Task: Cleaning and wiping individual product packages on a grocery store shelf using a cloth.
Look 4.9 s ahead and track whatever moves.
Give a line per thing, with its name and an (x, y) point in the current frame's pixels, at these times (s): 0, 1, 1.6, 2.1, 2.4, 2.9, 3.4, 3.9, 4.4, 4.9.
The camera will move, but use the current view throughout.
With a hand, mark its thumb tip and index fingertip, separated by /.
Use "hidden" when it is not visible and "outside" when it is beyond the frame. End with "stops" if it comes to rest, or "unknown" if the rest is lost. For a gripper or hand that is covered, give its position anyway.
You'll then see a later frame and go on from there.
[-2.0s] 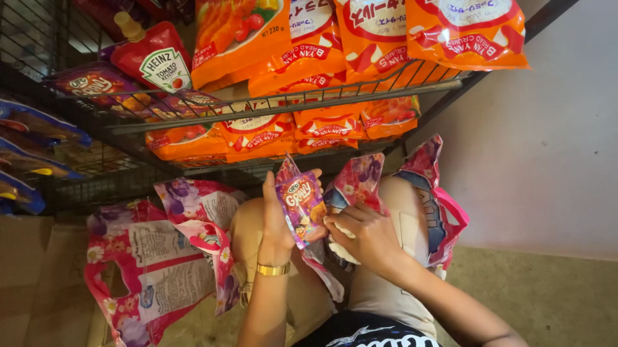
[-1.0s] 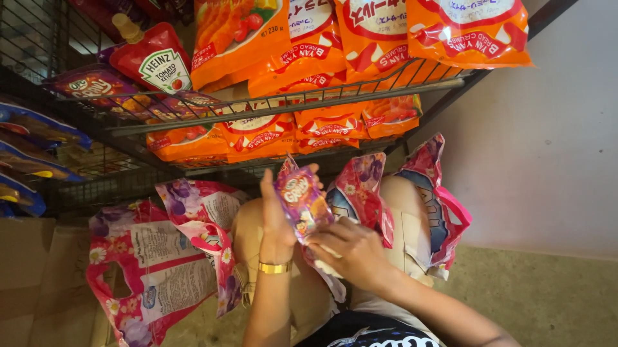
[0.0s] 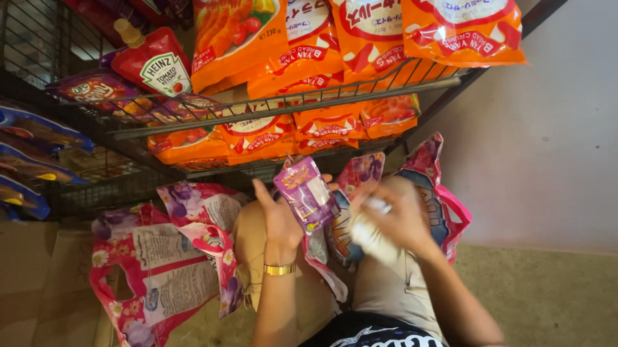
purple gravy pouch: (306, 195) (321, 196) (317, 209) (324, 204) (324, 207) (324, 197) (301, 194) (309, 197) (318, 190) (317, 202)
white wiping cloth: (373, 234) (312, 202) (317, 183) (333, 181) (329, 181) (337, 179) (327, 205) (337, 208) (326, 222) (338, 180)
left hand: (253, 181)/(313, 165) (303, 180)/(329, 185) (307, 178)/(326, 180) (307, 181)/(329, 185) (304, 183)/(326, 176) (304, 187)/(302, 177) (273, 179)/(298, 159) (281, 179)/(309, 160) (288, 178)/(324, 164) (295, 183)/(317, 173)
right hand: (356, 207)/(355, 201) (318, 223)/(309, 221) (318, 208)/(309, 198) (324, 182)/(322, 177) (318, 185)/(317, 175) (329, 168)/(331, 159) (319, 218)/(316, 208) (328, 218)/(326, 209) (314, 218)/(314, 210) (328, 173)/(332, 165)

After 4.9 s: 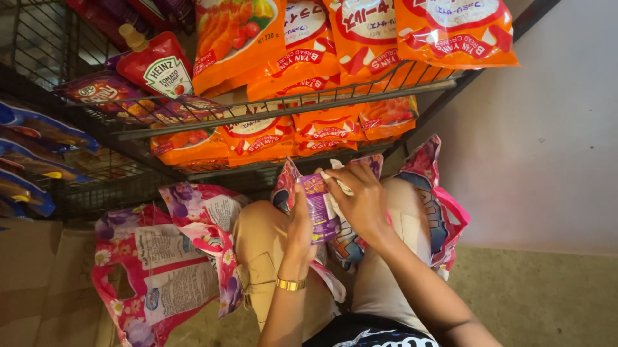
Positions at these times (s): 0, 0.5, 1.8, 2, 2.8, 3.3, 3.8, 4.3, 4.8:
purple gravy pouch: (318, 207) (302, 199) (316, 213) (288, 181) (150, 74) (99, 35) (87, 40) (81, 29) (81, 29)
white wiping cloth: (338, 185) (339, 230) (342, 194) (352, 204) (356, 245) (357, 245) (352, 245) stops
left hand: (296, 188)/(318, 178) (271, 181)/(305, 167) (310, 197)/(314, 181) (293, 173)/(290, 163) (88, 0)/(99, 1) (56, 29)/(48, 25) (65, 24)/(27, 17) (108, 52)/(109, 41) (112, 61)/(116, 60)
right hand: (328, 179)/(332, 171) (327, 230)/(326, 221) (327, 194)/(330, 183) (343, 193)/(344, 184) (343, 236)/(342, 225) stops

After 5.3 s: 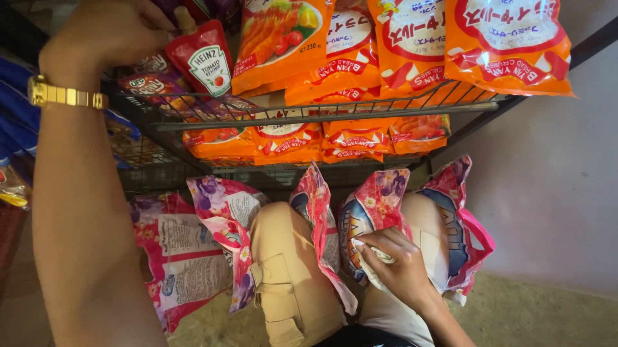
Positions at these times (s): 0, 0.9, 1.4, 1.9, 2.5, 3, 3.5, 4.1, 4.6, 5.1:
purple gravy pouch: (147, 65) (339, 178) (343, 193) (344, 196) (354, 210) (351, 211) (344, 210) (340, 209) (343, 207) (347, 204)
white wiping cloth: (374, 260) (372, 241) (374, 248) (355, 223) (361, 218) (375, 199) (363, 214) (377, 205) (376, 216) (351, 231)
left hand: (170, 43)/(166, 34) (307, 169)/(306, 159) (308, 177)/(355, 170) (325, 181)/(350, 173) (338, 186)/(368, 183) (334, 191)/(358, 195) (325, 189)/(350, 186) (320, 183)/(350, 180) (322, 183)/(349, 184) (327, 187)/(354, 185)
right hand: (363, 250)/(362, 239) (387, 196)/(381, 187) (381, 213)/(376, 207) (348, 221)/(341, 210) (351, 199)/(353, 192) (365, 185)/(371, 182) (351, 206)/(353, 198) (364, 193)/(368, 185) (365, 204)/(368, 196) (335, 233)/(338, 222)

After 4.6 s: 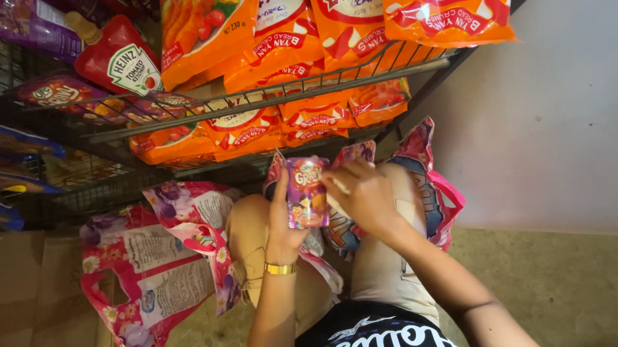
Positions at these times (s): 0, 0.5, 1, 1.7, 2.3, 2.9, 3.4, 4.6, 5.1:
purple gravy pouch: (307, 193) (311, 188) (318, 206) (318, 201) (320, 195) (319, 184) (322, 179) (311, 184) (314, 189)
white wiping cloth: (338, 196) (316, 215) (326, 182) (343, 177) (357, 206) (337, 203) (323, 186) (330, 222) (344, 194)
left hand: (281, 172)/(309, 168) (288, 175)/(315, 168) (298, 183)/(320, 178) (303, 185)/(316, 183) (300, 185)/(309, 177) (298, 180)/(322, 174) (299, 183)/(331, 182) (293, 185)/(320, 177) (292, 181)/(317, 171)
right hand: (326, 185)/(327, 177) (301, 221)/(301, 209) (310, 189)/(311, 179) (329, 177)/(331, 168) (351, 182)/(346, 172) (322, 209)/(320, 199) (319, 211)/(312, 203) (316, 220)/(316, 204) (333, 185)/(332, 175)

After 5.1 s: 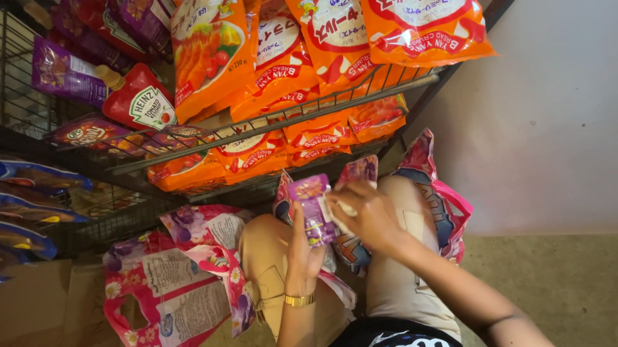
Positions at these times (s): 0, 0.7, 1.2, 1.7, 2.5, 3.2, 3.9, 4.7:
purple gravy pouch: (315, 210) (301, 206) (315, 215) (324, 209) (334, 228) (323, 224) (321, 231) (302, 211)
white wiping cloth: (343, 213) (337, 244) (352, 216) (337, 238) (343, 202) (337, 213) (319, 212) (326, 212)
left hand: (293, 204)/(317, 193) (270, 208)/(317, 188) (286, 210)/(319, 192) (304, 215)/(341, 205) (312, 219)/(333, 214) (303, 218)/(325, 210) (302, 219)/(322, 208) (280, 207)/(306, 194)
right hand: (331, 205)/(329, 196) (325, 233)/(324, 222) (333, 208)/(334, 196) (323, 243)/(328, 230) (329, 202)/(331, 192) (327, 210)/(327, 202) (306, 210)/(306, 202) (312, 211)/(312, 201)

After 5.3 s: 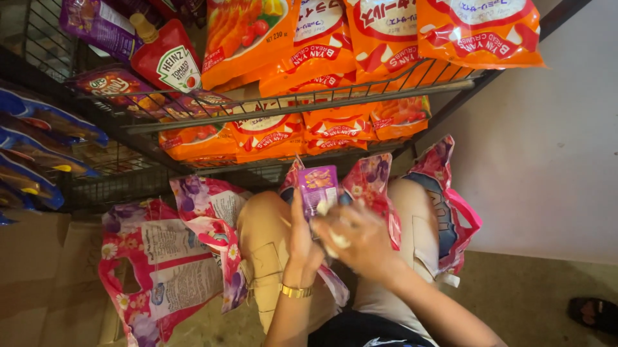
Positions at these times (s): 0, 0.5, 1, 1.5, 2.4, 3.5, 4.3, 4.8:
purple gravy pouch: (319, 196) (322, 196) (314, 199) (327, 214) (325, 216) (316, 203) (320, 222) (312, 208)
white wiping cloth: (333, 231) (331, 222) (351, 226) (354, 195) (366, 217) (321, 241) (330, 197) (338, 212)
left hand: (296, 195)/(324, 189) (298, 198)/(326, 192) (286, 192)/(322, 184) (305, 205)/(330, 200) (306, 206)/(325, 199) (295, 192)/(326, 195) (302, 197)/(325, 195) (291, 188)/(317, 188)
right hand: (319, 228)/(318, 219) (317, 222)/(317, 214) (337, 224)/(337, 213) (342, 188)/(347, 180) (342, 191)/(341, 180) (303, 240)/(305, 233) (317, 190)/(321, 185) (323, 208)/(326, 200)

